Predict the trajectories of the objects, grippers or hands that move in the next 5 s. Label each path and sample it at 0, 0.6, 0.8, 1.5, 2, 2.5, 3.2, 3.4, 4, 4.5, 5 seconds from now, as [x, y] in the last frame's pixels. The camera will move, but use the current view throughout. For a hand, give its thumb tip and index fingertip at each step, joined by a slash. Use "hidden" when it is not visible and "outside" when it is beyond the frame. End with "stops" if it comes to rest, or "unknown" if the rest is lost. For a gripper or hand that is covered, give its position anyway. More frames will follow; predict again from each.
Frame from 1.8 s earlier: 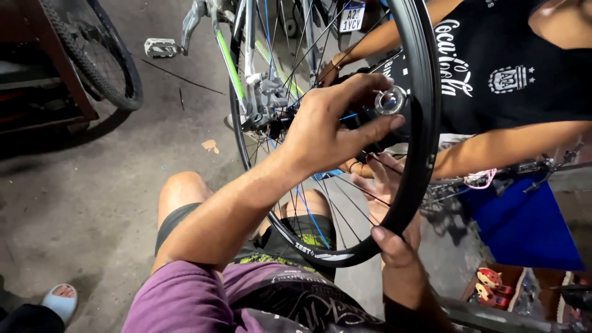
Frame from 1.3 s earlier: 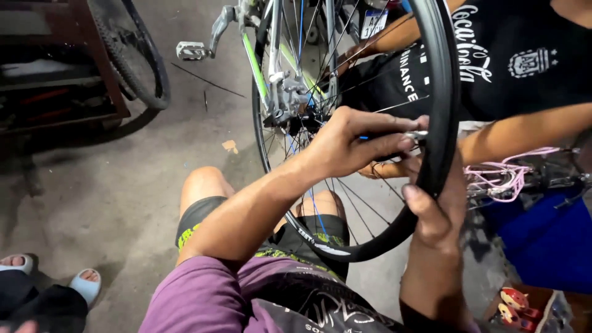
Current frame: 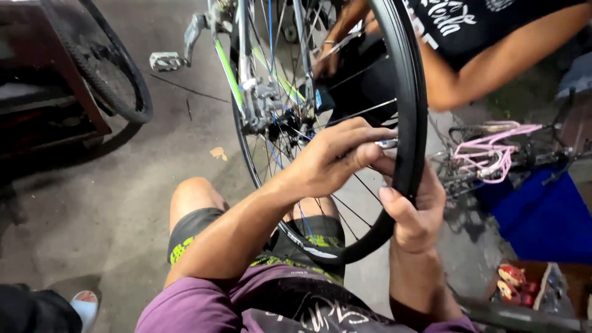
round silver spoke wrench: [386, 144] [384, 138] [387, 142] [379, 109] [385, 113] [388, 133] [383, 129] [385, 129] [383, 135] [362, 129] [381, 123]
left hand: [376, 150]/[396, 132] [381, 156]/[388, 122] [382, 131]/[393, 134] [390, 128]/[381, 108] [393, 134]/[393, 106] [379, 148]/[391, 116] [380, 125]/[384, 119] [375, 127]/[387, 130] [387, 149]/[391, 123] [372, 150]/[363, 115] [387, 143]/[392, 103]
right hand: [383, 191]/[405, 143] [381, 187]/[413, 137] [381, 189]/[412, 140] [365, 221]/[384, 168] [390, 185]/[416, 122] [392, 171]/[413, 124] [394, 173]/[425, 123] [389, 174]/[418, 123] [380, 187]/[412, 131] [390, 165]/[387, 113] [391, 167]/[403, 116]

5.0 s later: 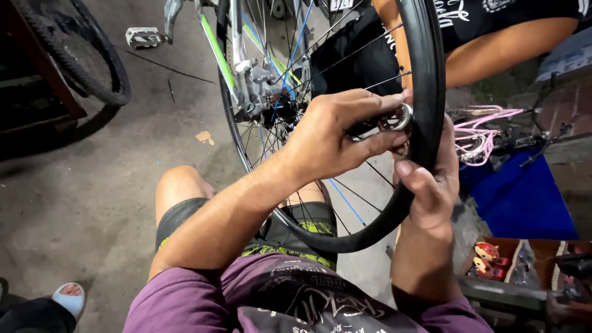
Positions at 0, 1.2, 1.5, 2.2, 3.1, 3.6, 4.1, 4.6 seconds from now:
round silver spoke wrench: [396, 117] [395, 123] [400, 118] [392, 96] [405, 104] [403, 106] [398, 98] [387, 104]
left hand: [401, 139]/[408, 96] [391, 117]/[395, 113] [393, 113]/[399, 124] [402, 118]/[391, 88] [399, 125]/[404, 102] [395, 113]/[408, 92] [391, 115]/[392, 98] [394, 122]/[391, 96]
right hand: [403, 163]/[416, 109] [398, 168]/[433, 114] [394, 171]/[425, 120] [383, 211]/[389, 158] [406, 161]/[413, 111] [395, 165]/[424, 108] [401, 159]/[424, 105] [395, 154]/[416, 94]

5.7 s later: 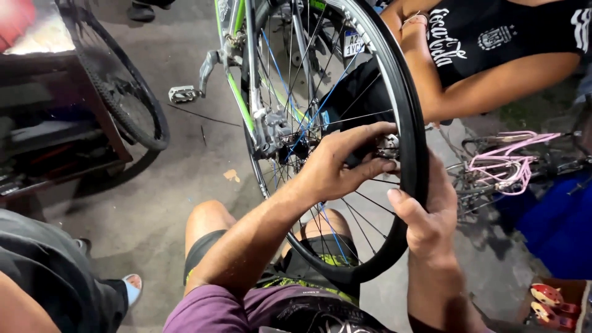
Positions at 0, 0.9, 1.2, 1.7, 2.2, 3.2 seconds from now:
round silver spoke wrench: [388, 146] [386, 144] [381, 147] hidden hidden [373, 118]
black bicycle wheel with blue spokes: [324, 139] [325, 136] [327, 138] [378, 122] [327, 144] [333, 144]
left hand: [392, 167]/[393, 127] [391, 166]/[393, 127] [380, 140]/[382, 127] [333, 126]/[343, 132] [379, 158]/[389, 152] [393, 140]/[378, 101]
right hand: [388, 190]/[413, 140] [387, 188]/[410, 139] [389, 189]/[413, 145] [393, 195]/[409, 134] [382, 216]/[410, 166] [385, 232]/[395, 175]

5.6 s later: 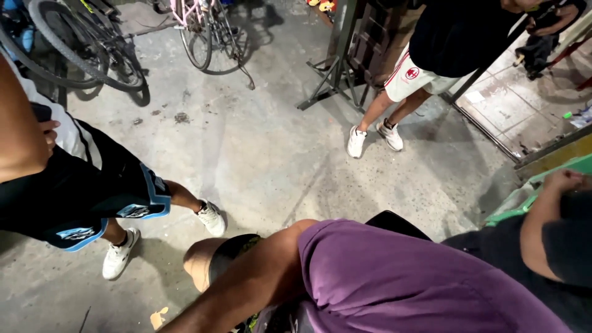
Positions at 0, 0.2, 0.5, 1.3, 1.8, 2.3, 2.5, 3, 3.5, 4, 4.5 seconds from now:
right hand: outside/[45, 332] outside/[41, 302] outside outside outside outside outside outside outside outside outside

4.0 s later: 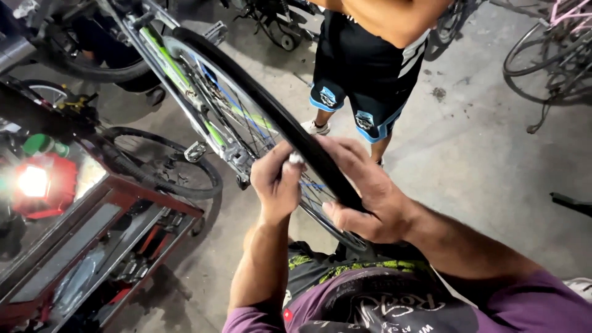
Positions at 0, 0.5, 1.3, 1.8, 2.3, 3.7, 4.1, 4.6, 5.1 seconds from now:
round silver spoke wrench: [296, 159] [299, 154] [272, 155] [283, 142] [292, 141] [273, 138] [282, 137] [286, 135] [289, 137]
black bicycle wheel with blue spokes: [268, 148] [262, 148] [240, 163] [258, 154] [249, 155] [247, 158] [237, 163] [248, 158] [249, 161]
left hand: [296, 158]/[304, 147] [289, 156]/[296, 140] [294, 161]/[261, 141] [301, 156]/[275, 128] [280, 136]/[278, 122] [294, 148]/[262, 125] [294, 148]/[279, 122] [279, 127]/[279, 115] [272, 135]/[298, 122]
right hand: [326, 205]/[317, 140] [324, 201]/[323, 142] [296, 196]/[279, 131] [336, 194]/[324, 134] [314, 200]/[308, 130] [322, 183]/[307, 142] [308, 194]/[283, 117] [317, 187]/[306, 117] [318, 193]/[300, 120]

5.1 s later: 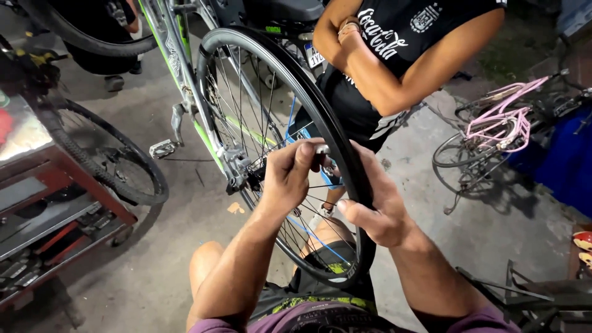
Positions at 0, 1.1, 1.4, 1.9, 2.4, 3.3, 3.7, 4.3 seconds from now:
round silver spoke wrench: [321, 151] [320, 151] [325, 160] [331, 197] [308, 158] [324, 155] stops
black bicycle wheel with blue spokes: [282, 162] [289, 163] [290, 168] [270, 166] [274, 163] [277, 158] stops
left hand: [310, 144]/[329, 141] [322, 163]/[321, 137] [324, 166]/[328, 148] [341, 208]/[333, 186] [321, 168]/[305, 148] [324, 163]/[329, 145] [332, 168]/[324, 147] [327, 166]/[332, 148]
right hand: [340, 205]/[340, 138] [336, 206]/[342, 143] [339, 207]/[346, 153] [332, 178]/[321, 128] [358, 189]/[355, 158] [346, 191]/[352, 145] [347, 196]/[357, 142] [342, 197]/[346, 145]

